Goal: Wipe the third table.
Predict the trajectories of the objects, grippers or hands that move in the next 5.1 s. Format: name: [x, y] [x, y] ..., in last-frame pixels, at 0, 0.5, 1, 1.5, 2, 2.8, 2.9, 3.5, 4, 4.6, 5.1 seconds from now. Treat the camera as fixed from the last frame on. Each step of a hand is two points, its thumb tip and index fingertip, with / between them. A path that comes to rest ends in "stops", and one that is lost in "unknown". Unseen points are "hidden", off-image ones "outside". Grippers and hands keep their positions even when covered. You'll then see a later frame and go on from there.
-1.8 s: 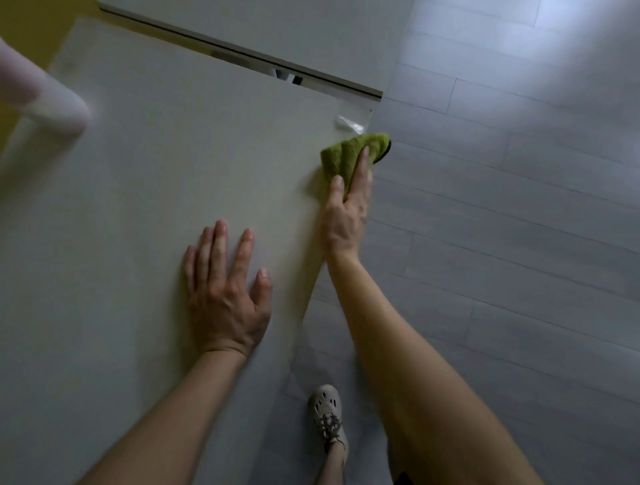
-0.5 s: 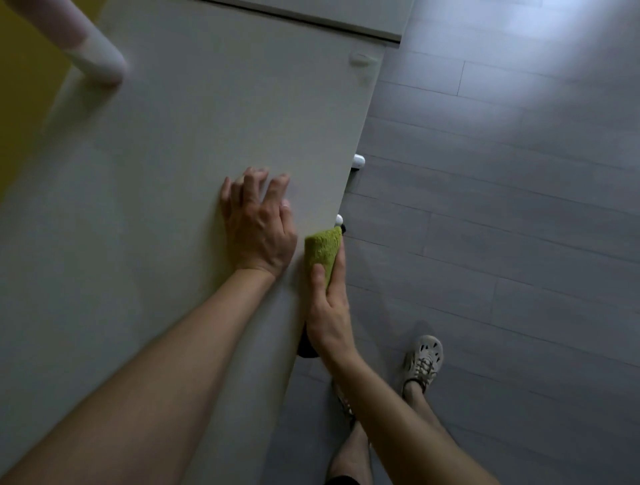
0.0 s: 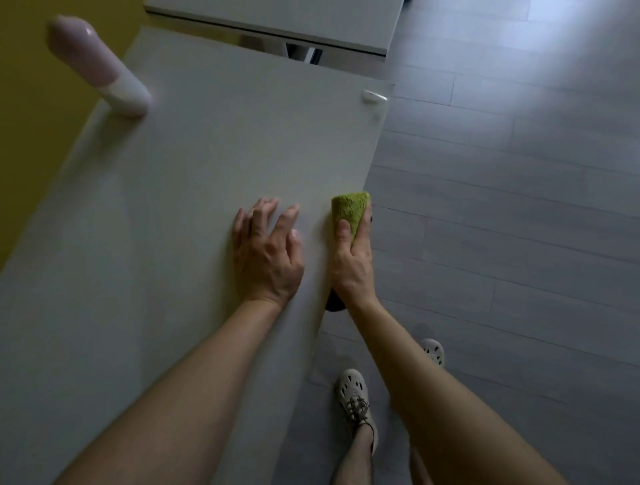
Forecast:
green and gray cleaning cloth: [349, 213] [326, 270] [302, 311] [257, 466] outside outside [245, 475] outside outside outside outside
left hand: [291, 230]/[290, 205] [247, 323]/[241, 279] [242, 300]/[234, 263] [208, 453]/[207, 405] outside/[196, 435] outside outside outside outside outside outside
right hand: [344, 218]/[368, 197] [316, 278]/[341, 255] [295, 327]/[316, 291] outside/[268, 441] outside outside outside/[268, 451] outside outside outside outside

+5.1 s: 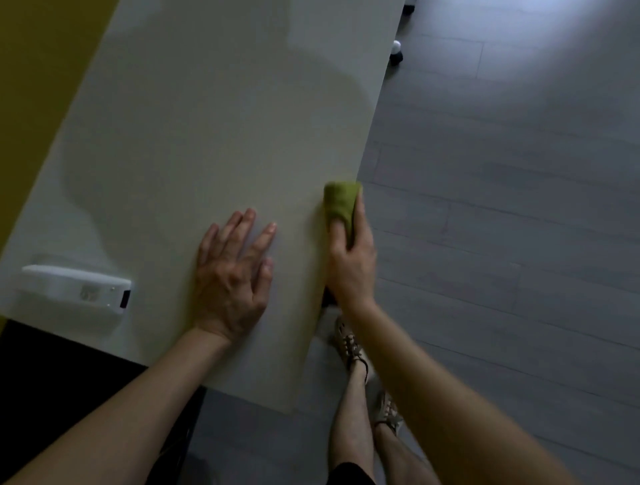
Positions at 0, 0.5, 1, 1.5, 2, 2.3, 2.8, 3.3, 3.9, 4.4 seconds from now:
green and gray cleaning cloth: [341, 205] [309, 318] [297, 367] [284, 438] [67, 473] outside [71, 401] [22, 317] [4, 311] [13, 315]
left hand: [268, 254]/[267, 218] [268, 252]/[268, 217] [267, 265]/[270, 240] [216, 383]/[232, 344] outside/[174, 427] outside/[65, 439] [51, 383]/[50, 379] outside [5, 316]/outside [19, 318]/outside
right hand: [334, 218]/[359, 188] [297, 340]/[324, 299] [287, 382]/[314, 351] [285, 436]/[302, 397] outside/[89, 450] [114, 455]/[115, 425] [93, 275]/[86, 253] [78, 233]/[53, 216] [78, 235]/[51, 220] [76, 238]/[47, 228]

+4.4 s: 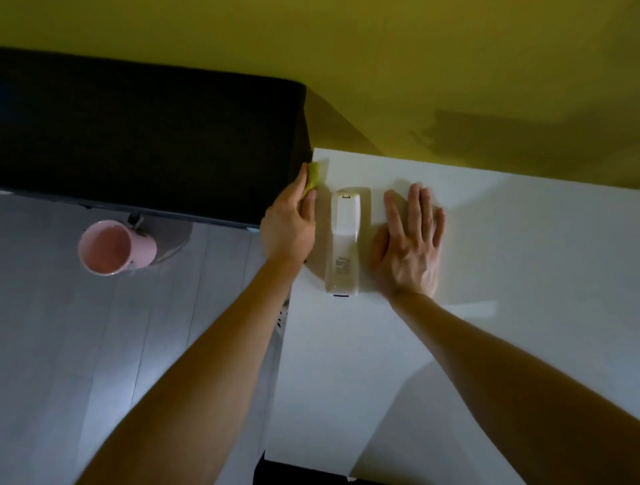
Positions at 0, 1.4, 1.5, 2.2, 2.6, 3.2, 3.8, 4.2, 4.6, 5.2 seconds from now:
green and gray cleaning cloth: [312, 179] [274, 408] [273, 411] [272, 400] [311, 163] [286, 227] [449, 222] [440, 176] [324, 145] [309, 149]
left hand: [311, 189]/[302, 166] [275, 423]/[263, 388] [271, 427]/[260, 391] [276, 415]/[265, 379] [315, 168]/[302, 145] [306, 248]/[274, 179] [334, 192]/[319, 169] [308, 212]/[308, 223] stops
right hand: [390, 223]/[396, 192] [389, 225]/[396, 192] [390, 225]/[398, 191] [391, 223]/[400, 192] [391, 227]/[400, 194] [385, 229]/[392, 201] [442, 253]/[449, 216] [436, 188]/[447, 154] [331, 142]/[338, 145] [312, 149]/[316, 139]

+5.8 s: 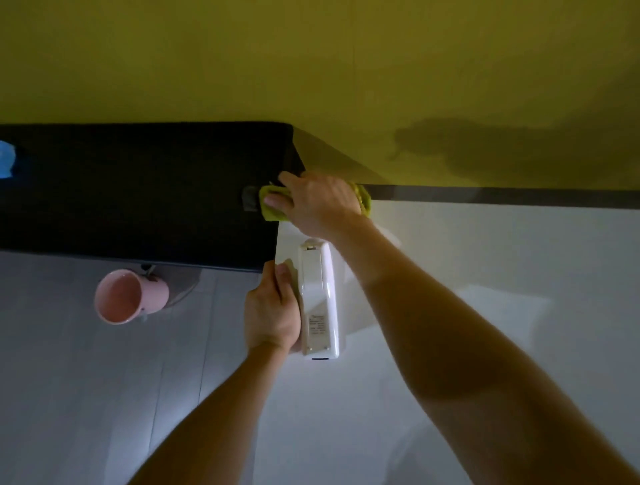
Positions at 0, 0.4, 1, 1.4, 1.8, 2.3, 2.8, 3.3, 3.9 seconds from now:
green and gray cleaning cloth: [285, 202] [455, 201] [472, 199] [320, 203] outside [439, 209] outside outside [527, 212]
left hand: [278, 264]/[286, 273] [282, 266]/[289, 275] [283, 263]/[292, 271] [269, 268]/[249, 254] [513, 297]/[484, 262] stops
right hand: [268, 194]/[288, 189] [445, 201]/[465, 199] [459, 201]/[479, 197] [310, 204]/[319, 188] outside [431, 202]/[427, 191] [618, 208]/[620, 207] outside [526, 215]/[518, 190]

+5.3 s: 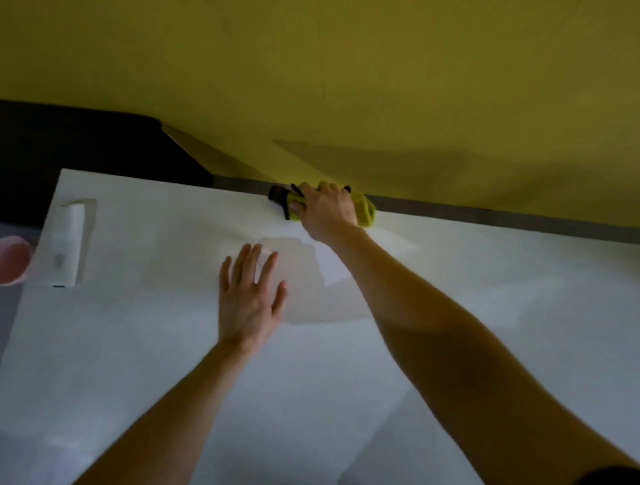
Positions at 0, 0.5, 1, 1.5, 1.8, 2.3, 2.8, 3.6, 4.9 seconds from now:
green and gray cleaning cloth: [310, 204] [510, 227] [375, 213] [425, 215] [440, 219] [403, 214] [584, 235] outside outside
left hand: [284, 277]/[270, 250] [378, 278]/[364, 242] [375, 276]/[361, 244] [373, 275]/[362, 243] [375, 277]/[362, 245] [377, 278]/[364, 246] [379, 276]/[363, 241] [493, 357]/[502, 269] [550, 367]/[548, 326]
right hand: [292, 202]/[303, 192] [501, 228]/[512, 225] [370, 216]/[373, 199] [403, 210]/[415, 211] [428, 222]/[437, 203] [378, 215]/[388, 210] [571, 238]/[577, 233] [635, 248]/[638, 237] outside

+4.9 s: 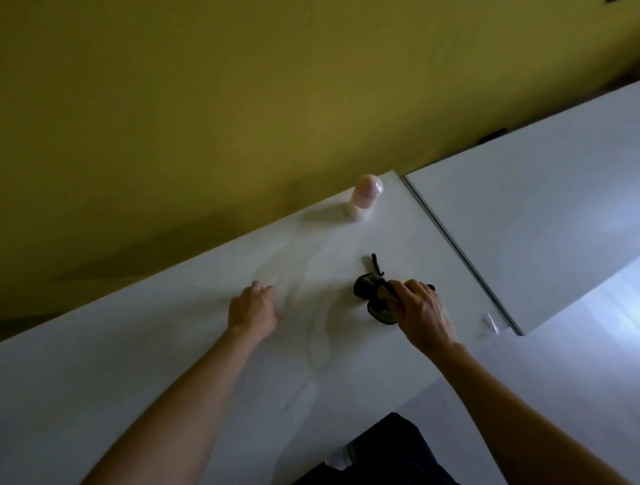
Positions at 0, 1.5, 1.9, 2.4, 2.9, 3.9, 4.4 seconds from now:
green and gray cleaning cloth: [384, 298] [508, 232] [388, 175] [329, 198] [338, 193] [259, 229] [364, 182]
left hand: [282, 314]/[273, 290] [472, 192]/[461, 152] [349, 247]/[319, 212] [342, 284]/[300, 232] [345, 283]/[304, 232] [344, 280]/[298, 235] [345, 284]/[303, 230]
right hand: [393, 303]/[392, 283] [513, 236]/[511, 223] [396, 176]/[392, 166] [310, 203]/[313, 201] [331, 195]/[337, 193] [253, 235]/[248, 226] [347, 194]/[353, 190]

